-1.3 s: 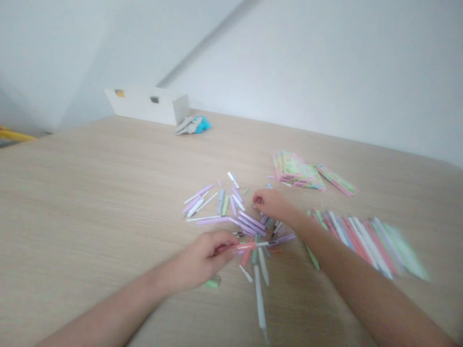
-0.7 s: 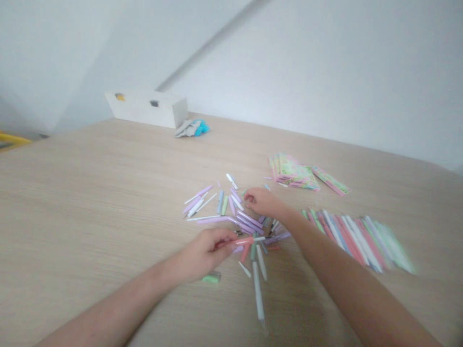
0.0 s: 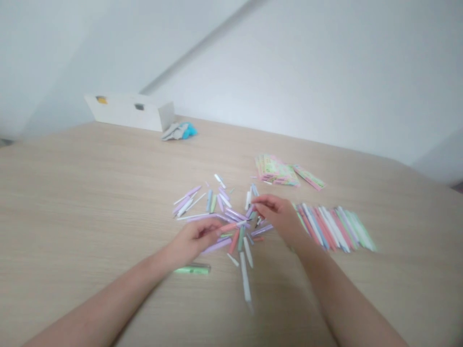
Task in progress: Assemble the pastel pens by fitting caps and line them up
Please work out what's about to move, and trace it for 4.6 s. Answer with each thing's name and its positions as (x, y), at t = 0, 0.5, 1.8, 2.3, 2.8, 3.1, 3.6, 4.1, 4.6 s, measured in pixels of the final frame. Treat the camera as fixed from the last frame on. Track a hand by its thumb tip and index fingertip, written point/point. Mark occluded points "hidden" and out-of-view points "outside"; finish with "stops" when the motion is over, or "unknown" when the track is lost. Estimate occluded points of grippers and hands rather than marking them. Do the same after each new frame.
pink pen barrel: (234, 241) (234, 241) (234, 241) (234, 241) (231, 246) (230, 244) (248, 232) (269, 223) (271, 229)
left hand: (225, 232)/(227, 235) (224, 234)/(227, 236) (226, 238)/(230, 241) (222, 231)/(226, 234) (219, 225)/(223, 224) (219, 224)/(222, 224) (218, 224)/(223, 224) (222, 231)/(226, 233) (224, 236)/(228, 238)
right hand: (257, 205)/(252, 203) (262, 223)/(259, 220) (251, 229)/(251, 231) (262, 220)/(255, 220) (234, 247)/(229, 245) (230, 246)/(228, 244) (248, 225)/(245, 228) (271, 225)/(267, 220) (266, 232)/(264, 228)

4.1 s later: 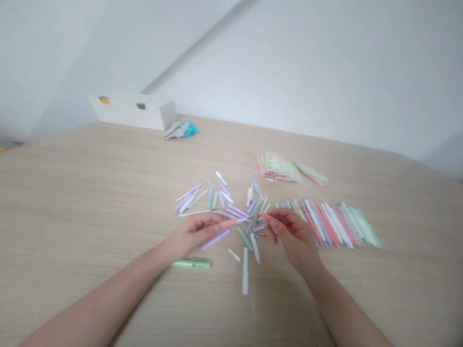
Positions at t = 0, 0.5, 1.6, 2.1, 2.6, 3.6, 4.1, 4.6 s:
pink pen front section with refill: (229, 223) (230, 227) (228, 234) (229, 234) (229, 235) (228, 235) (228, 231) (229, 231)
pink pen barrel: (269, 219) (272, 225) (259, 235) (260, 235) (261, 235) (248, 238) (256, 231) (252, 232)
left hand: (222, 227)/(227, 228) (224, 231)/(229, 234) (225, 237)/(231, 237) (225, 237)/(231, 237) (224, 238)/(231, 237) (225, 241)/(233, 238) (223, 234)/(230, 231) (223, 235)/(230, 232)
right hand: (271, 221)/(267, 216) (266, 227)/(264, 223) (253, 237)/(252, 233) (254, 238)/(253, 233) (254, 239)/(253, 232) (251, 234)/(253, 250) (257, 235)/(258, 233) (258, 232)/(255, 232)

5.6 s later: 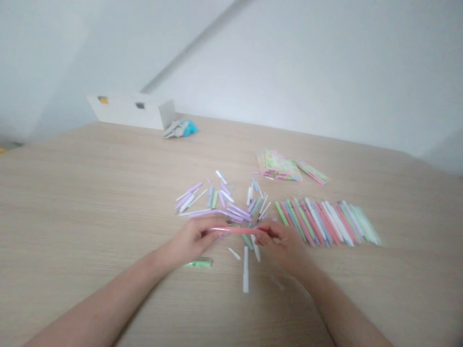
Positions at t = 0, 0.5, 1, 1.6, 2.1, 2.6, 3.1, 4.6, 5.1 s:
pink pen front section with refill: (229, 229) (231, 229) (230, 228) (229, 227) (231, 230) (232, 231) (238, 222) hidden (282, 228)
pink pen barrel: (254, 231) (255, 233) (251, 234) (251, 234) (253, 240) (253, 248) (257, 239) (287, 245) (287, 245)
left hand: (223, 232)/(231, 229) (223, 230)/(232, 228) (223, 229)/(230, 223) (218, 217)/(215, 228) (219, 219)/(221, 225) (221, 222)/(226, 216) (218, 220)/(222, 207) (202, 212)/(207, 197) (203, 212)/(208, 199)
right hand: (257, 233)/(255, 238) (254, 236)/(250, 232) (253, 233)/(251, 244) (253, 235)/(249, 240) (249, 239)/(248, 243) (245, 245)/(247, 248) (252, 235)/(253, 240) unknown

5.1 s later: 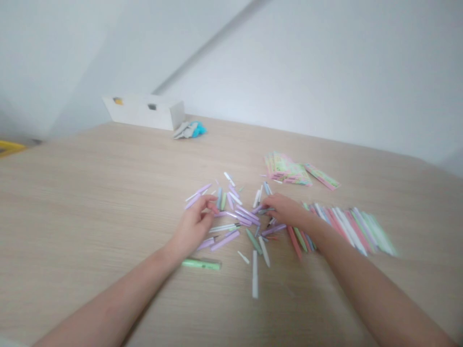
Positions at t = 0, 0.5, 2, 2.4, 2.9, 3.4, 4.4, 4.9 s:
mint green pen grip section: hidden hidden (231, 218) (226, 210) (221, 204) (212, 191) (250, 244) (255, 258)
left hand: (213, 213)/(218, 201) (219, 215)/(222, 204) (226, 219)/(226, 220) (221, 211)/(220, 214) (217, 207)/(216, 209) (207, 196)/(205, 202) (238, 244)/(239, 254) (240, 258)/(243, 262)
right hand: (268, 213)/(264, 212) (264, 204)/(260, 204) (271, 217)/(265, 214) (290, 209)/(282, 205) (280, 215)/(272, 212) (267, 215)/(264, 216) (266, 206)/(262, 206) (266, 200)/(259, 204)

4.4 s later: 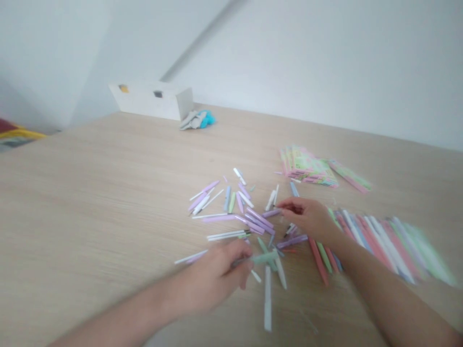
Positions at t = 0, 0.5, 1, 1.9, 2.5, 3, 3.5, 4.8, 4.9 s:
mint green pen grip section: (263, 258) (269, 276) (271, 286) (270, 294) stops
lime green pen piece: (231, 202) (231, 202) (231, 202) (231, 202) (231, 202) (231, 202) (244, 210) (247, 217) (247, 217)
left hand: (249, 261)/(250, 274) (251, 280)/(255, 285) (254, 290)/(259, 292) (254, 296)/(258, 299) (251, 295)/(256, 295) (252, 292)/(257, 290) (253, 293)/(260, 290) (256, 296)/(259, 294) (256, 296)/(258, 294)
right hand: (283, 212)/(278, 211) (284, 205)/(275, 208) (261, 237)/(247, 229) (274, 208)/(263, 203) (264, 224)/(251, 219) (241, 202)/(232, 193) (262, 210)/(251, 203) (252, 195)/(250, 195) (251, 191)/(248, 191)

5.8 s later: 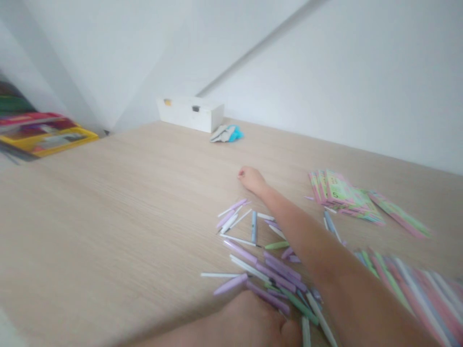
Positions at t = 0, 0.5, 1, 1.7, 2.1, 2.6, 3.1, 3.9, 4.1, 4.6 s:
mint green pen grip section: outside (317, 337) (304, 293) (291, 278) (291, 287) (293, 289) (277, 283) (291, 311) (291, 309) (286, 295)
left hand: (291, 345)/outside (290, 333)/(298, 333) (294, 308)/(300, 297) (288, 294)/(289, 290) (285, 304)/(291, 298) (290, 303)/(295, 304) (289, 282)/(282, 282) (302, 306)/(305, 311) (302, 307)/(302, 310) (292, 313)/(294, 325)
right hand: (239, 177)/(240, 177) (265, 200)/(266, 210) (354, 313)/(335, 291) (363, 315)/(334, 300) (336, 339)/(322, 307) (359, 310)/(354, 304) (352, 319)/(350, 309) outside outside (336, 340)/(343, 329)

